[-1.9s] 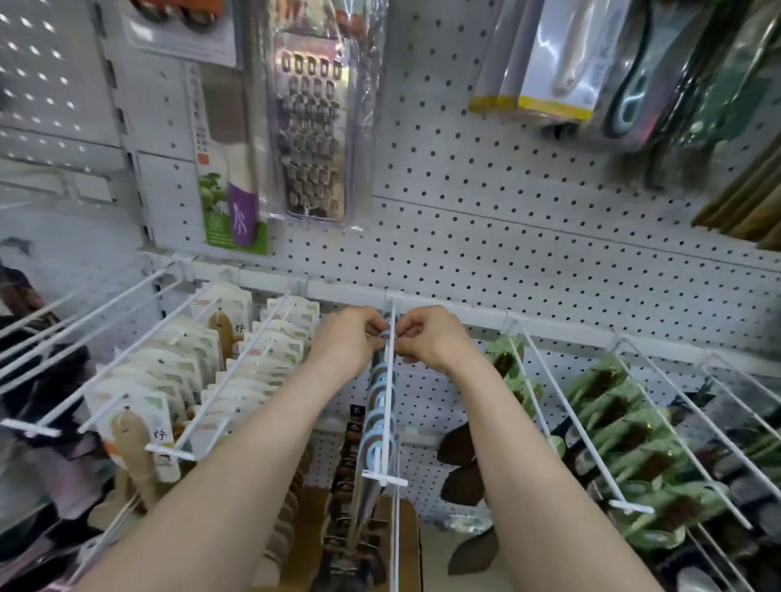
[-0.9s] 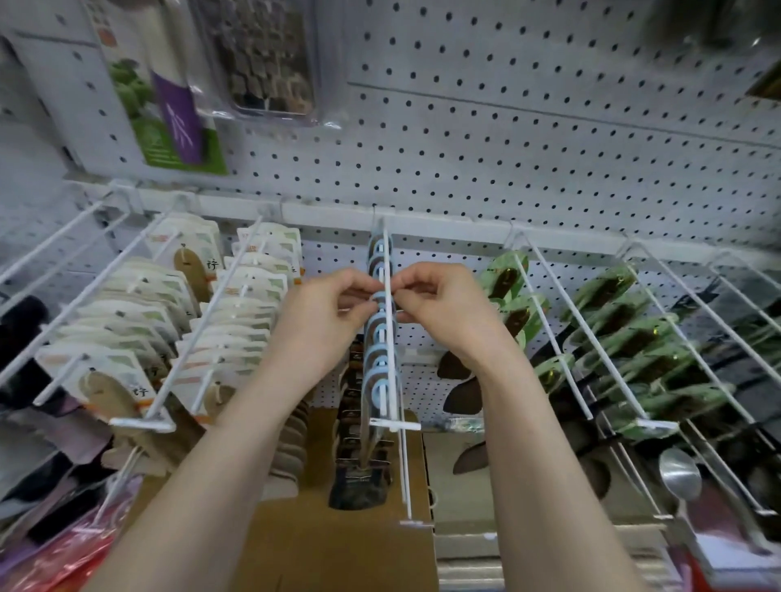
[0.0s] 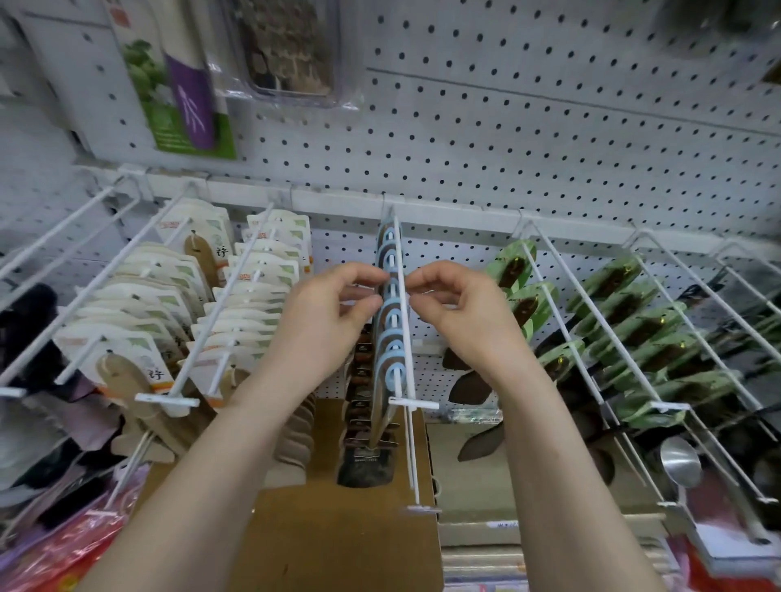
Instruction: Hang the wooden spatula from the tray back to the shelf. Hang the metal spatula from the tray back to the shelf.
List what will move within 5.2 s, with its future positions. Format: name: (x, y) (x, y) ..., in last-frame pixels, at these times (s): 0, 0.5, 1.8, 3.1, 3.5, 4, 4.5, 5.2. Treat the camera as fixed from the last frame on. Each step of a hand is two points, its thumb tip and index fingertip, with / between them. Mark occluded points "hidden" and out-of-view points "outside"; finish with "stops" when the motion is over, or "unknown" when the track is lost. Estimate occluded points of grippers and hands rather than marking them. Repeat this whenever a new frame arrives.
blue-handled metal spatulas: (379, 403) (378, 408) (379, 419) (371, 415) stops
bunch of wooden spatulas: (234, 388) (234, 388) (234, 388) (234, 388) (234, 388) (113, 521) (122, 558) outside
wooden spatula: hidden hidden hidden hidden (236, 442) (253, 425) (237, 445) (220, 464)
left hand: (378, 299)/(389, 274) (378, 330)/(394, 299) (383, 372)/(398, 348) (296, 473)/(300, 443) (219, 483)/(225, 442) (237, 448)/(250, 424) (222, 464)/(234, 459) (199, 507)/(214, 487)
right hand: (410, 296)/(404, 284) (401, 328)/(396, 308) (406, 361)/(402, 351) (322, 462)/(323, 447) (268, 468)/(277, 445) (251, 451)/(257, 429) (266, 471)/(268, 449) (261, 491)/(265, 472)

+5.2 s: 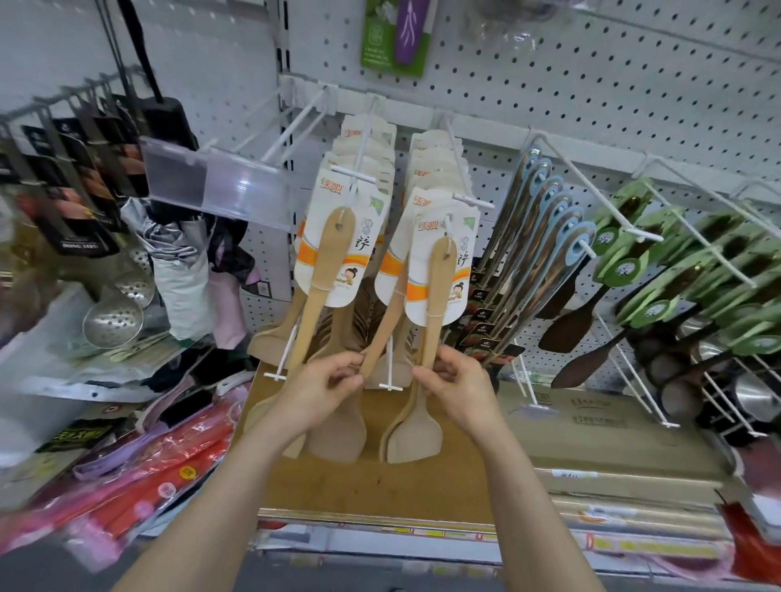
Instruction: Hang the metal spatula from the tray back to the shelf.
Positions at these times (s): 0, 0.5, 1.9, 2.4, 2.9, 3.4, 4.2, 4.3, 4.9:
bunch of wooden spatulas: (430, 344) (432, 346) (415, 315) (420, 322) (430, 337) (451, 344) (449, 338) (439, 335) (413, 322)
wooden spatula: hidden hidden (391, 312) (389, 331) (388, 343) (397, 360) (404, 327) (403, 338) hidden
left hand: (361, 377)/(373, 363) (372, 397)/(375, 386) (379, 328)/(383, 301) (372, 351)/(385, 329) (378, 369)/(384, 360) (390, 391)/(386, 393) (405, 357)/(399, 334) (400, 356)/(398, 330) (389, 348)/(391, 326)
right hand: (415, 368)/(414, 357) (414, 372)/(413, 364) (393, 342)/(410, 313) (396, 355)/(407, 323) (402, 361)/(407, 346) (425, 367)/(430, 357) (431, 360)/(437, 343) (417, 357)/(426, 347) (391, 348)/(413, 327)

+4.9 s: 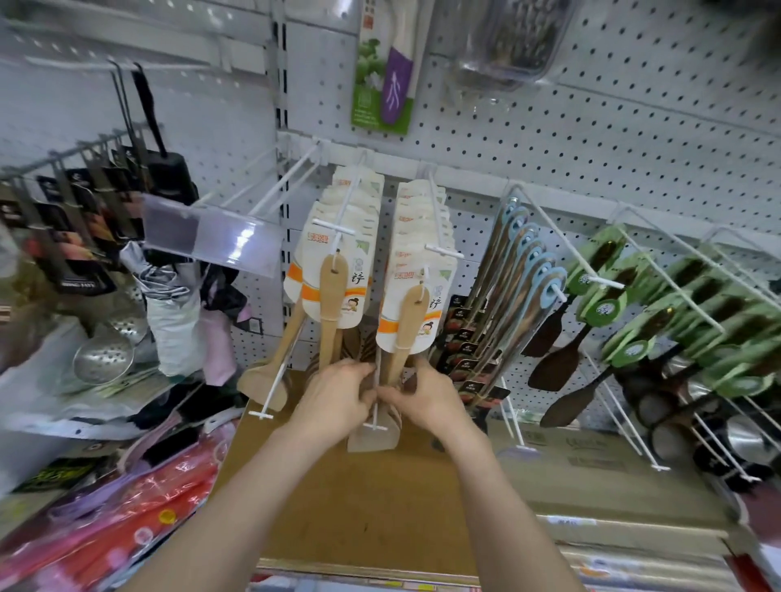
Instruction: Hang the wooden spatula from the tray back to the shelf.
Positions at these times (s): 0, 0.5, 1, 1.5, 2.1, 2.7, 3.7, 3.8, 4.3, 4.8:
left hand: (374, 386)/(378, 364) (417, 300)/(415, 302) (445, 170)/(450, 169) (420, 171)/(431, 162) (409, 187)/(415, 183) (417, 193)/(420, 189) (413, 199)/(416, 200) (412, 198)/(415, 200) (416, 198)/(421, 198) (414, 204)/(419, 200)
right hand: (376, 386)/(400, 365) (459, 293)/(461, 273) (482, 203)/(472, 183) (483, 174)/(472, 171) (443, 193)/(436, 187) (436, 200)/(437, 199) (443, 202)/(438, 205) (439, 199)/(436, 203) (430, 195)/(438, 198) (439, 210)/(441, 206)

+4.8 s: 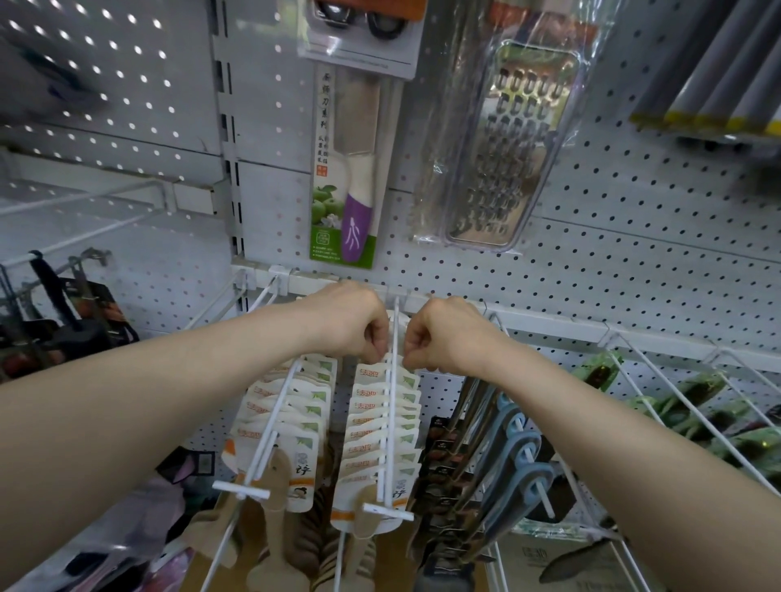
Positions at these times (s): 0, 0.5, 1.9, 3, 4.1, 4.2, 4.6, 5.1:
left hand: (377, 355)/(382, 350) (377, 378)/(379, 361) (374, 403)/(376, 395) (375, 431)/(377, 418) (376, 385)/(382, 383) (373, 389)/(376, 382) (333, 407)/(335, 386) (161, 498)/(173, 484)
right hand: (406, 361)/(408, 355) (400, 383)/(410, 379) (412, 399)/(411, 401) (399, 433)/(407, 435) (403, 388)/(400, 389) (398, 389)/(393, 394) (344, 410)/(346, 407) (228, 502)/(216, 497)

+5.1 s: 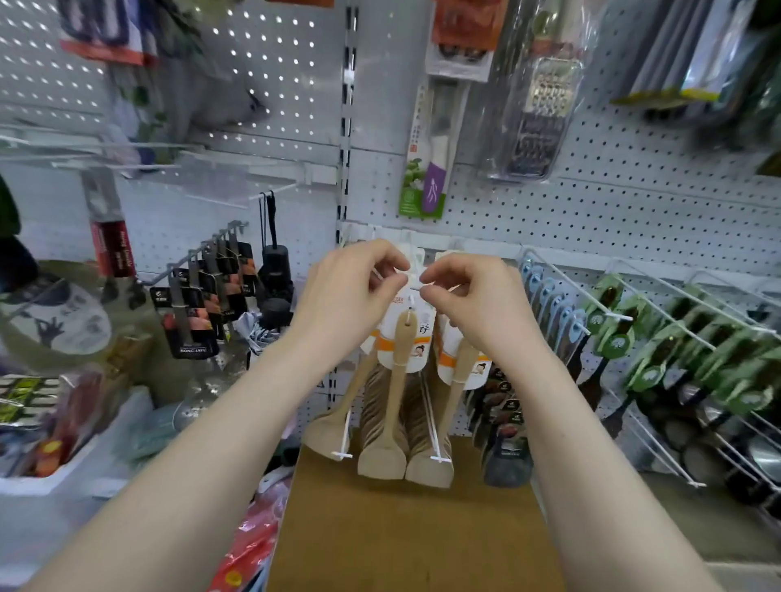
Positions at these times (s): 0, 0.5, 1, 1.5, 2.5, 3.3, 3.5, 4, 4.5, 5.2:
bunch of wooden spatulas: (395, 393) (395, 393) (395, 393) (394, 388) (419, 413) (399, 395) (399, 396) (412, 403) (422, 410) (408, 401)
wooden spatula: (354, 388) (354, 388) (354, 388) (362, 373) (355, 376) (360, 370) (356, 380) (347, 393) (374, 402) (381, 400)
left hand: (403, 273)/(407, 268) (360, 361)/(369, 362) (355, 418)/(358, 398) (359, 393)/(357, 371) (378, 423)/(382, 415) (354, 385)/(359, 370) (353, 391)/(355, 386) (341, 412)/(345, 406) (369, 420)/(368, 424) (365, 414)/(374, 393)
right hand: (426, 287)/(422, 281) (415, 379)/(410, 376) (396, 418)/(408, 397) (384, 398)/(390, 386) (405, 431)/(408, 433) (374, 410)/(400, 389) (371, 400)/(391, 391) (387, 409)/(394, 416) (399, 412)/(407, 415) (389, 418)/(400, 406)

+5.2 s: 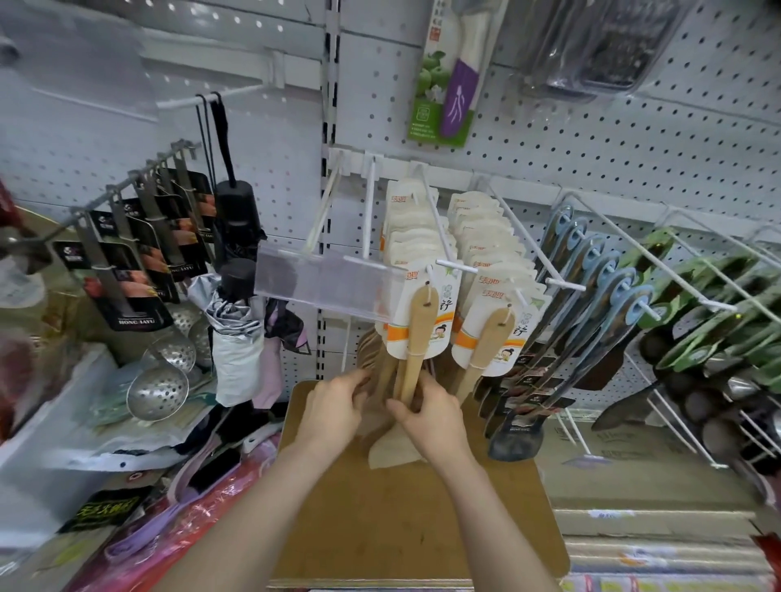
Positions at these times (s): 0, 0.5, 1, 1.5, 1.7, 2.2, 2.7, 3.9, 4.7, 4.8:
bunch of wooden spatulas: (410, 372) (393, 372) (396, 378) stops
left hand: (361, 393)/(371, 367) (376, 398)/(381, 373) (480, 347)/(482, 334) (412, 155)/(426, 139) (417, 148)/(425, 132) (402, 164)/(406, 156) (404, 175)/(407, 174) (409, 201)/(410, 197) stops
right hand: (389, 399)/(402, 384) (395, 404)/(404, 384) (477, 352)/(479, 340) (497, 194)/(492, 191) (485, 169)/(475, 167) (452, 173)/(440, 170) (437, 187)/(423, 182) (423, 200)/(426, 202) (429, 211)/(429, 209) (430, 209)/(428, 208)

